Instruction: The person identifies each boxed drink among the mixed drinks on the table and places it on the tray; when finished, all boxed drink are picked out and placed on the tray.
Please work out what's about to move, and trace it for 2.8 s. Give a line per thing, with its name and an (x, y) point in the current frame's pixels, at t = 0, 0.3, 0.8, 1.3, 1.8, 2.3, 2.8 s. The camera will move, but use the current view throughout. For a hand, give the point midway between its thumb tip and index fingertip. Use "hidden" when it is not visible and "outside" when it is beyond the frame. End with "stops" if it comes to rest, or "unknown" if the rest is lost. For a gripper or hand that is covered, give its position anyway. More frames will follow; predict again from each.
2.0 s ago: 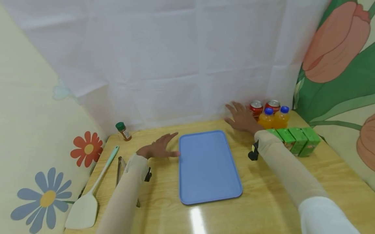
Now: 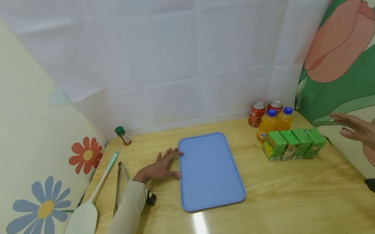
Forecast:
green drink carton: (315, 143) (315, 143) (315, 142) (316, 143) (325, 133) (321, 109) (278, 104)

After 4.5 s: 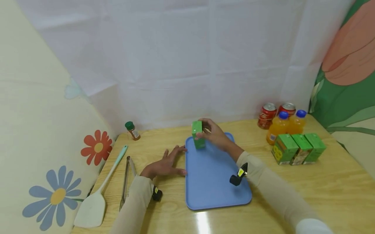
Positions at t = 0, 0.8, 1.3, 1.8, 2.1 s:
green drink carton: (198, 135) (191, 139) stops
right hand: (186, 126) (179, 130) (184, 125) (201, 110) (219, 105)

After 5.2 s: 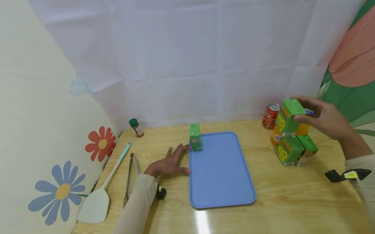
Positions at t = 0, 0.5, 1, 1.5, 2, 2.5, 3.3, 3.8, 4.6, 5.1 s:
green drink carton: (290, 117) (253, 119) (233, 122) (217, 131) (208, 137) stops
right hand: (279, 108) (242, 111) (220, 115) (203, 123) (194, 129) (193, 129) (205, 118) (243, 106) (294, 135) (289, 140)

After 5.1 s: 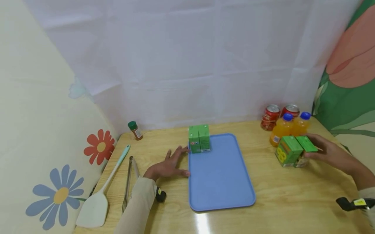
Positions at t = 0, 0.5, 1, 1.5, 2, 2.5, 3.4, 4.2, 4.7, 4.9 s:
green drink carton with brown picture: (306, 150) (309, 148) (314, 130) (286, 120) (261, 121) (244, 123) (220, 135) (215, 137) stops
right hand: (287, 141) (293, 140) (300, 121) (274, 111) (249, 113) (231, 115) (205, 129) (200, 131) (200, 131) (203, 129)

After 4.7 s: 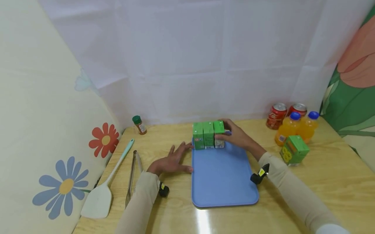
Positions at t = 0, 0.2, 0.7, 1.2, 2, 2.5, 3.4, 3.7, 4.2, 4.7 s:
green drink carton with yellow lemons: (294, 150) (294, 150) (294, 150) (294, 150) (295, 150) (295, 151) (274, 138) (261, 131) (243, 129) (231, 134)
right hand: (204, 128) (207, 126) (232, 109) (268, 110) (283, 139) (282, 142) (262, 130) (250, 124) (231, 122) (217, 127)

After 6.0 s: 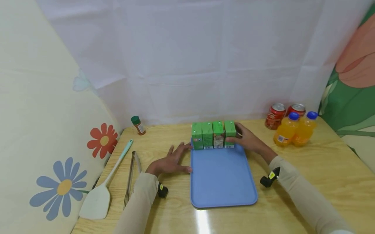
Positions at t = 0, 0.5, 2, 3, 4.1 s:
orange juice bottle with blue cap: (305, 129) (305, 129) (305, 129) (307, 130) (323, 106)

